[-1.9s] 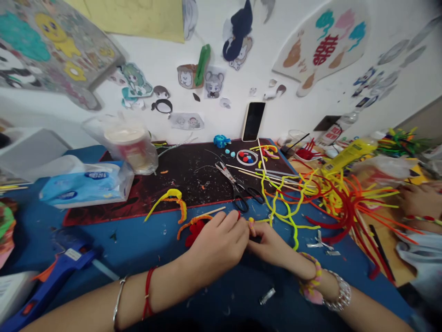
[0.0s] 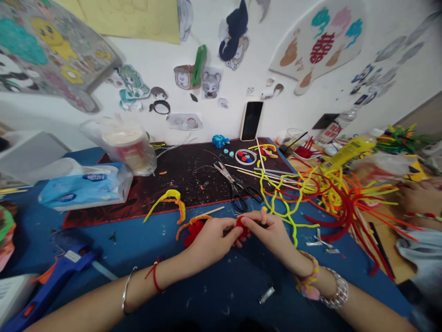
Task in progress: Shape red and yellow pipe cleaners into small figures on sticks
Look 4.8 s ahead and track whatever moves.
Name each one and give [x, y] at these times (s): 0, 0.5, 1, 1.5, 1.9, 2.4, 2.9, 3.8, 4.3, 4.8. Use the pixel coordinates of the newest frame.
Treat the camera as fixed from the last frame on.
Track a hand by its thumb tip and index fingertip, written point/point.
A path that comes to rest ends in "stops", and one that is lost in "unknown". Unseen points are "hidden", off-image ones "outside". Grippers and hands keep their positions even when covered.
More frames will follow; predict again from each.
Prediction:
small red pipe cleaner piece: [242, 227] [242, 230] [240, 224] [242, 235] [252, 241] [243, 242] [244, 233] [252, 239] [254, 231] [250, 227]
left hand: [245, 228]/[248, 239] [248, 233]/[250, 244] [242, 229]/[237, 243] [243, 234]/[241, 248] [253, 241]/[242, 259] [249, 246]/[242, 247] [248, 238]/[245, 242] [254, 247]/[244, 260] [255, 234]/[246, 255] [250, 231]/[241, 249]
right hand: [243, 220]/[239, 221] [244, 221]/[240, 221] [241, 223]/[237, 224] [240, 228]/[250, 241] [246, 227]/[258, 244] [239, 234]/[255, 247] [243, 230]/[254, 244] [250, 227]/[260, 245] [258, 220]/[266, 238] [252, 217]/[263, 235]

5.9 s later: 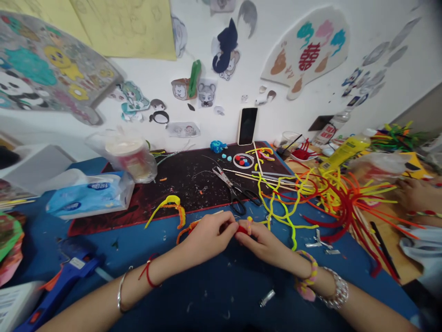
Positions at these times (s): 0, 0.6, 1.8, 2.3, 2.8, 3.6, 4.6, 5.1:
small red pipe cleaner piece: [241, 231] [237, 238] [235, 225] [231, 239] [229, 237] [246, 237] [246, 230] [245, 229]
left hand: [238, 225]/[234, 235] [238, 232]/[232, 246] [240, 225]/[236, 236] [244, 242]/[232, 251] [238, 245]/[231, 250] [245, 237]/[239, 245] [241, 229]/[237, 239] [241, 228]/[235, 241]
right hand: [236, 233]/[246, 242] [237, 233]/[250, 245] [241, 229]/[241, 229] [241, 242]/[234, 240] [240, 244]/[236, 245] [242, 229]/[242, 232] [242, 232]/[238, 225] [240, 230]/[239, 234]

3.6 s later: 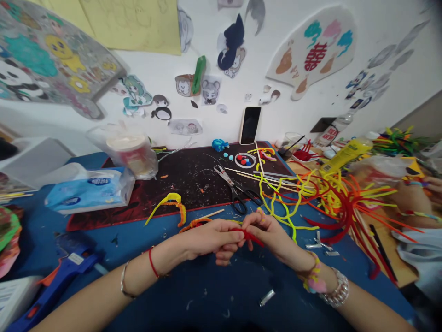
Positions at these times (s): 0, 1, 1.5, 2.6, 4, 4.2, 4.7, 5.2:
small red pipe cleaner piece: [249, 236] [248, 230] [248, 229] [245, 227] [234, 235] [234, 237] [233, 235] [232, 232]
left hand: [247, 236]/[242, 244] [244, 228]/[239, 238] [243, 227]/[237, 240] [241, 230]/[245, 229] [242, 230]/[242, 236] [243, 232]/[243, 232] [242, 237]/[237, 226] [235, 235]/[233, 228]

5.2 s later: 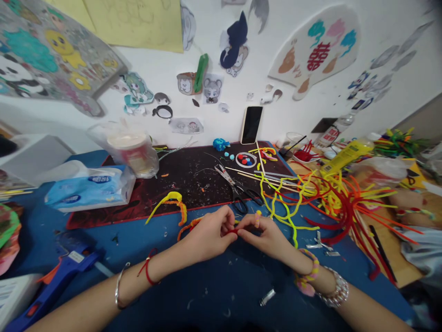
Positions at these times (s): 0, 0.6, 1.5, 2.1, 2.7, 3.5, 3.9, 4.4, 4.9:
small red pipe cleaner piece: [233, 231] [248, 238] [244, 239] [251, 251] [247, 226] [247, 234] [243, 234] [241, 228] [239, 229]
left hand: [236, 235]/[234, 227] [232, 244]/[238, 248] [246, 241]/[238, 251] [259, 263]/[246, 271] [239, 219]/[236, 236] [234, 227]/[231, 226] [235, 229]/[229, 237] [240, 220]/[238, 229] [235, 222]/[227, 230]
right hand: [240, 232]/[237, 233] [238, 235]/[237, 238] [248, 238]/[251, 252] [252, 253]/[256, 263] [258, 220]/[244, 237] [247, 229]/[243, 241] [244, 236]/[242, 250] [245, 227]/[243, 238] [244, 226]/[250, 240]

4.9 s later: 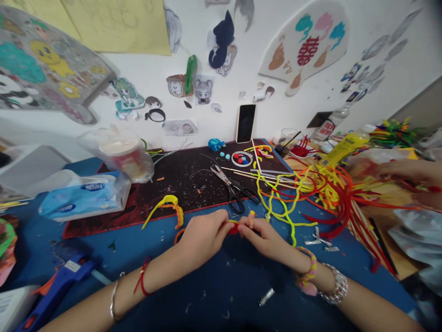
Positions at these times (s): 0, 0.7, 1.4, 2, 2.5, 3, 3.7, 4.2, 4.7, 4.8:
small red pipe cleaner piece: [234, 230] [238, 231] [240, 237] [236, 231] [232, 227] [233, 222] [238, 231] [236, 234] [230, 237] [231, 237]
left hand: [230, 223]/[223, 232] [239, 240]/[228, 235] [236, 249]/[221, 245] [232, 234]/[226, 234] [223, 231]/[223, 233] [229, 224]/[229, 224] [233, 235]/[236, 235] [231, 238]/[234, 238] [226, 240]/[229, 240] [226, 240]/[228, 240]
right hand: [239, 227]/[246, 240] [246, 224]/[254, 238] [244, 229]/[249, 241] [235, 228]/[238, 240] [233, 231]/[239, 241] [236, 226]/[235, 236] [237, 234]/[238, 235] [239, 238]/[237, 238] [236, 238]/[235, 240] [235, 238]/[233, 239]

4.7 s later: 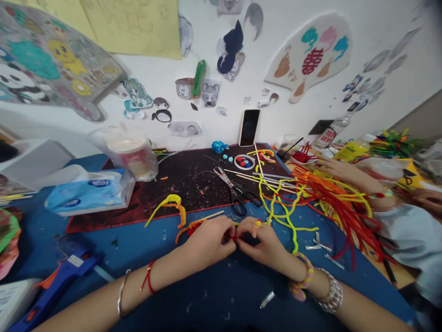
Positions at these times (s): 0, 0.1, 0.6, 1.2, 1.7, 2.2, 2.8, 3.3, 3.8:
small red pipe cleaner piece: [233, 238] [234, 238] [236, 234] [242, 233] [239, 227] [238, 227] [237, 222] [239, 228] [241, 227]
left hand: [229, 241]/[232, 241] [229, 241]/[231, 241] [231, 235]/[233, 235] [229, 234]/[230, 236] [237, 231]/[237, 231] [248, 234]/[241, 235] [242, 226]/[235, 233] [241, 230]/[233, 237] [242, 233]/[236, 239]
right hand: [239, 240]/[237, 241] [238, 240]/[236, 240] [239, 235]/[235, 235] [238, 237]/[233, 231] [244, 233]/[239, 229] [246, 229]/[242, 231] [256, 256]/[246, 223] unknown

